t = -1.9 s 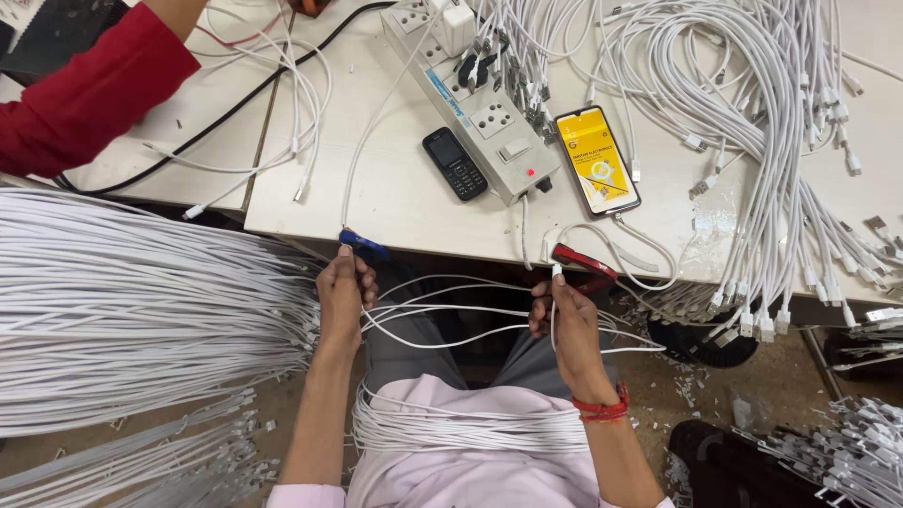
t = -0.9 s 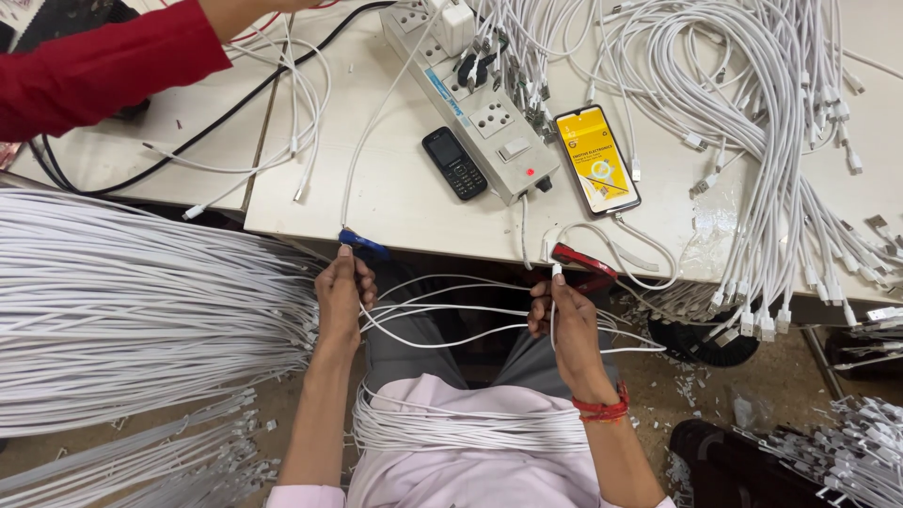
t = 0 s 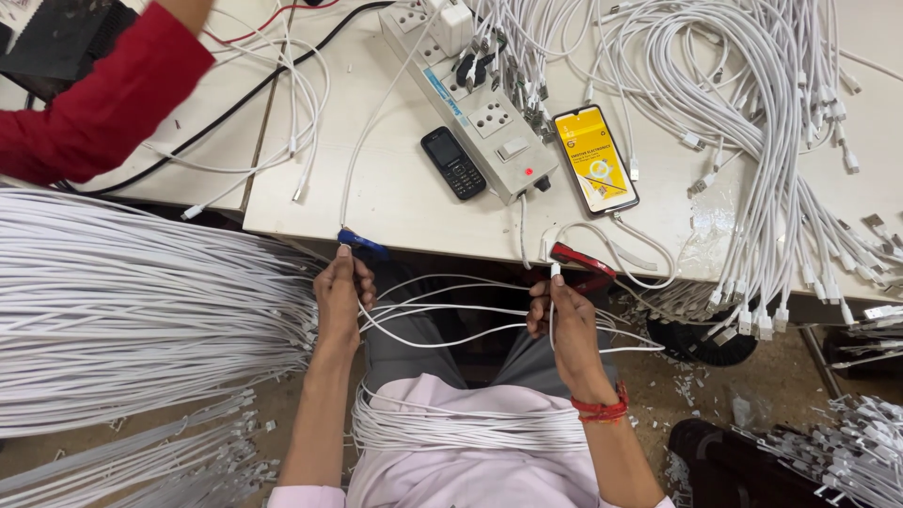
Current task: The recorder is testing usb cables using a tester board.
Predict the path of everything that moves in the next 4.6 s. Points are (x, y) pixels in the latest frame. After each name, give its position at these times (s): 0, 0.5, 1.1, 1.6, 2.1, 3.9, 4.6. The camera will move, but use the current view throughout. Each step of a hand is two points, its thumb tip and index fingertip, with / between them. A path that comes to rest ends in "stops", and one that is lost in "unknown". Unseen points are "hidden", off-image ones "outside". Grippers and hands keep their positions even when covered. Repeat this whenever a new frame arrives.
white USB cable: (501, 329) (501, 328) (506, 328) (545, 322) (531, 316) (476, 307) (476, 307)
white USB cable: hidden hidden hidden hidden hidden (549, 482) (515, 423)
left hand: (344, 247)/(363, 276) (343, 248)/(360, 278) (342, 253)/(357, 282) (257, 305)/(278, 326) (344, 385)/(337, 383) unknown
right hand: (559, 277)/(535, 295) (559, 277)/(539, 299) (559, 285)/(548, 317) (829, 365)/(788, 372) (754, 373)/(726, 377) (816, 438)/(805, 454) (837, 403)/(830, 397)

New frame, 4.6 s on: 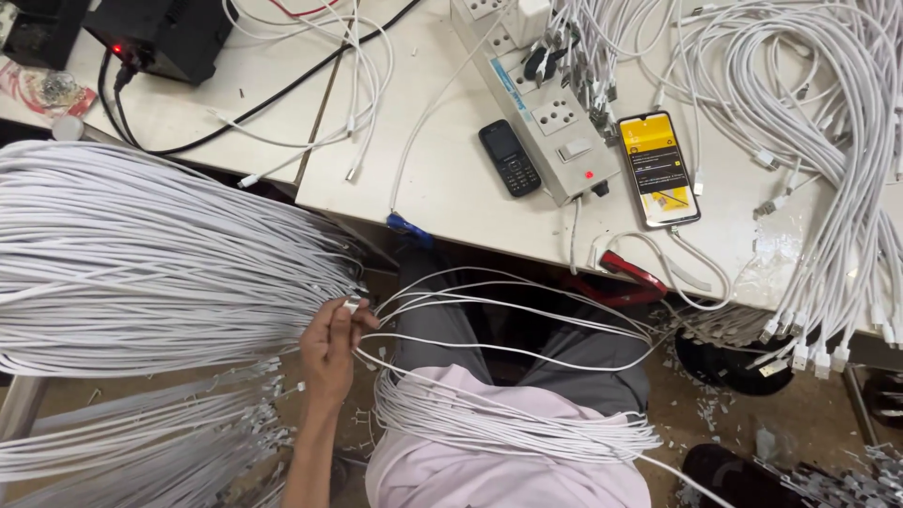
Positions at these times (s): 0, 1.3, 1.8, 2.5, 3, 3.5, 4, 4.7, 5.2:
white USB cable: (543, 428) (521, 363) (521, 366) (527, 374) stops
left hand: (344, 307)/(364, 302) (387, 232)/(409, 259) (390, 230)/(411, 257) (390, 227)/(412, 248) (391, 227)/(415, 249) (390, 228)/(414, 251) (385, 231)/(411, 260) (382, 236)/(410, 272) (384, 236)/(411, 273)
right hand: (889, 455)/(880, 449) (586, 367)/(561, 376) (584, 363)/(559, 372) (607, 292)/(589, 306) (607, 283)/(588, 295) (604, 279)/(586, 289) (601, 284)/(581, 298) (600, 286)/(577, 301) (601, 286)/(575, 305)

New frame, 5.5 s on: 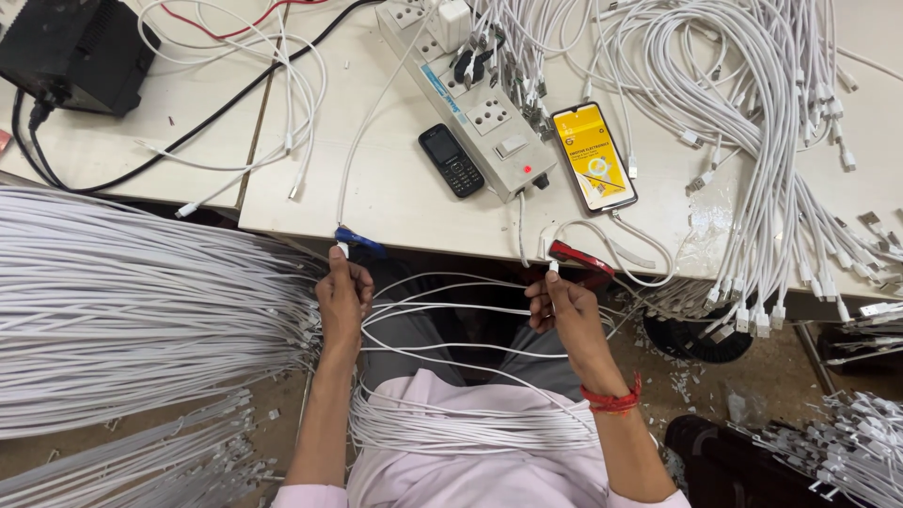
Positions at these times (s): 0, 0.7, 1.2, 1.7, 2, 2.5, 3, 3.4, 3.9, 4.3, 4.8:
white USB cable: (488, 371) (489, 371) (491, 375) (495, 378) (532, 383) hidden hidden hidden hidden hidden hidden
white USB cable: hidden hidden hidden hidden hidden hidden hidden hidden (486, 381) (491, 400) (519, 449)
left hand: (333, 250)/(367, 283) (338, 247)/(362, 272) (337, 249)/(357, 269) (341, 259)/(360, 281) (286, 333)/(304, 333) unknown
right hand: (553, 273)/(531, 296) (557, 275)/(532, 299) (553, 275)/(539, 301) (539, 321)/(525, 346) (678, 370)/(667, 359) unknown

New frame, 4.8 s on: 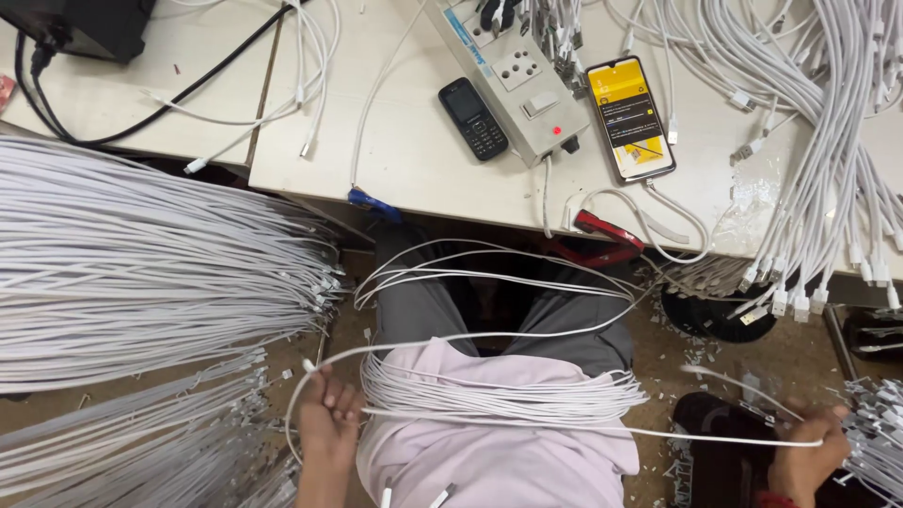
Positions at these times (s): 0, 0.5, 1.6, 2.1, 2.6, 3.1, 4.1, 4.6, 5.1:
white USB cable: (522, 425) (523, 433) (517, 430) (498, 420) (499, 421) (497, 423) (488, 423) (483, 421) (490, 424)
left hand: (314, 370)/(331, 370) (353, 318)/(361, 326) (342, 273)/(371, 272) (357, 241)/(367, 243) (356, 223)/(363, 229) (353, 214)/(359, 222) (355, 213)/(358, 222) (356, 211)/(362, 220) (341, 243)/(367, 242)
right hand: (826, 404)/(787, 410) (776, 390)/(741, 396) (869, 380)/(830, 380) (579, 324)/(565, 329) (580, 316)/(567, 322) (575, 298)/(562, 308) (572, 247)/(560, 256) (574, 238)/(560, 247) (592, 248)/(565, 261)

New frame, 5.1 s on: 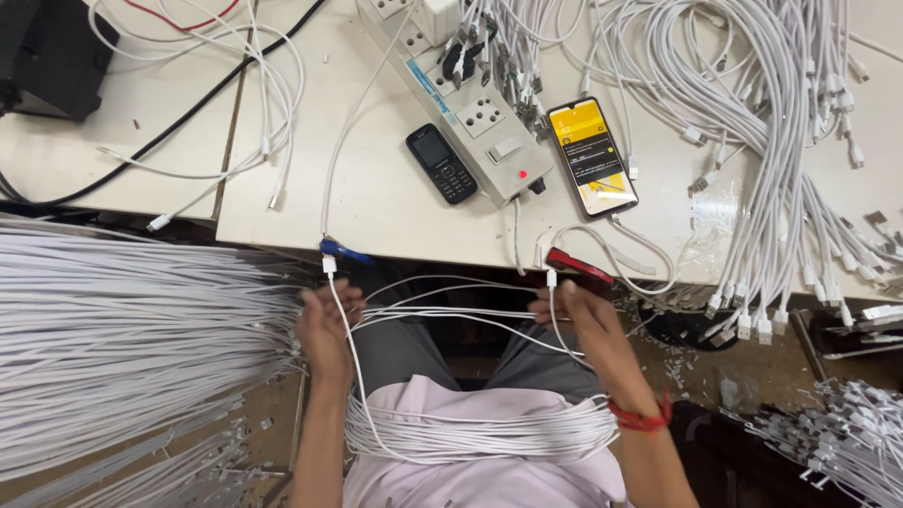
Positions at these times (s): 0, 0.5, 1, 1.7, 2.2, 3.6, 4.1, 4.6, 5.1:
white USB cable: (480, 460) (480, 460) (480, 460) (480, 460) (480, 460) (476, 470) (477, 468) (480, 485) (491, 301)
small bunch of white USB cables: (470, 309) (474, 314) (473, 333) (477, 314) (483, 322) (476, 324) stops
left hand: (317, 292)/(344, 287) (388, 328)/(360, 302) (360, 339)/(354, 331) (357, 325)/(357, 312) (357, 326)/(355, 313) (317, 278)/(342, 292) (316, 276)/(336, 293) (328, 333)/(343, 348) (61, 469)/(101, 433)
right hand: (570, 285)/(545, 296) (561, 359)/(588, 297) (576, 346)/(579, 330) (601, 338)/(605, 328) (611, 348)/(611, 331) (539, 291)/(523, 313) (544, 291)/(529, 316) (629, 348)/(607, 355) (877, 383)/(845, 383)

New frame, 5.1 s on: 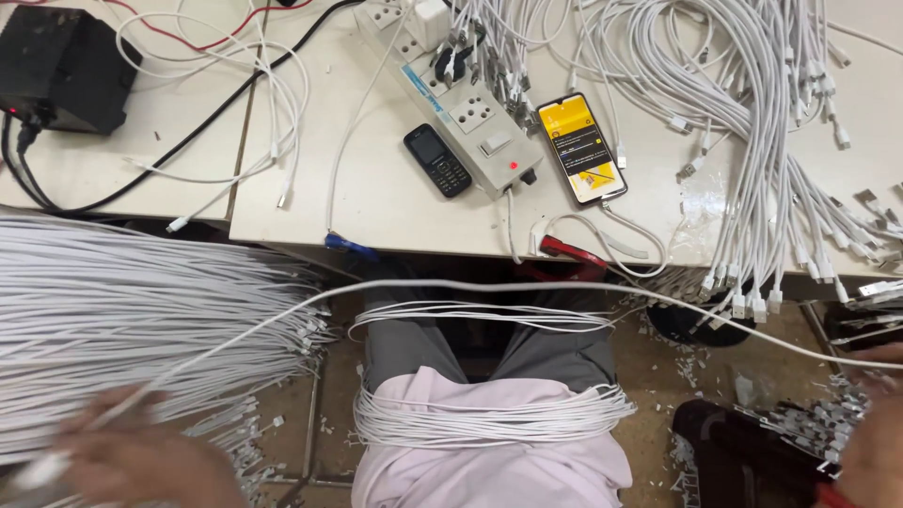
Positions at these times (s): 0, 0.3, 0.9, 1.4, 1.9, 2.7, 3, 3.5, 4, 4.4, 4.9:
white USB cable: hidden hidden hidden (459, 389) (528, 413) (525, 424) (489, 387) (478, 381) (480, 380) (481, 374) (487, 362)
left hand: (93, 436)/(128, 409) (299, 405)/(315, 392) (376, 350)/(379, 341) (368, 374)/(412, 365) (210, 387)/(242, 391) (316, 333)/(324, 330) (332, 311)/(353, 318) (341, 280)/(360, 284) (328, 265)/(357, 294) (326, 254)/(353, 284) (322, 248)/(351, 272)
right hand: (882, 365)/(850, 367) (714, 377)/(698, 371) (493, 415)/(492, 410) (514, 407)/(524, 386) (790, 409)/(786, 417) (843, 353)/(815, 358) (654, 347)/(638, 345) (543, 337)/(521, 344) (537, 340)/(518, 347) (536, 339)/(519, 348) (544, 307)/(526, 325)

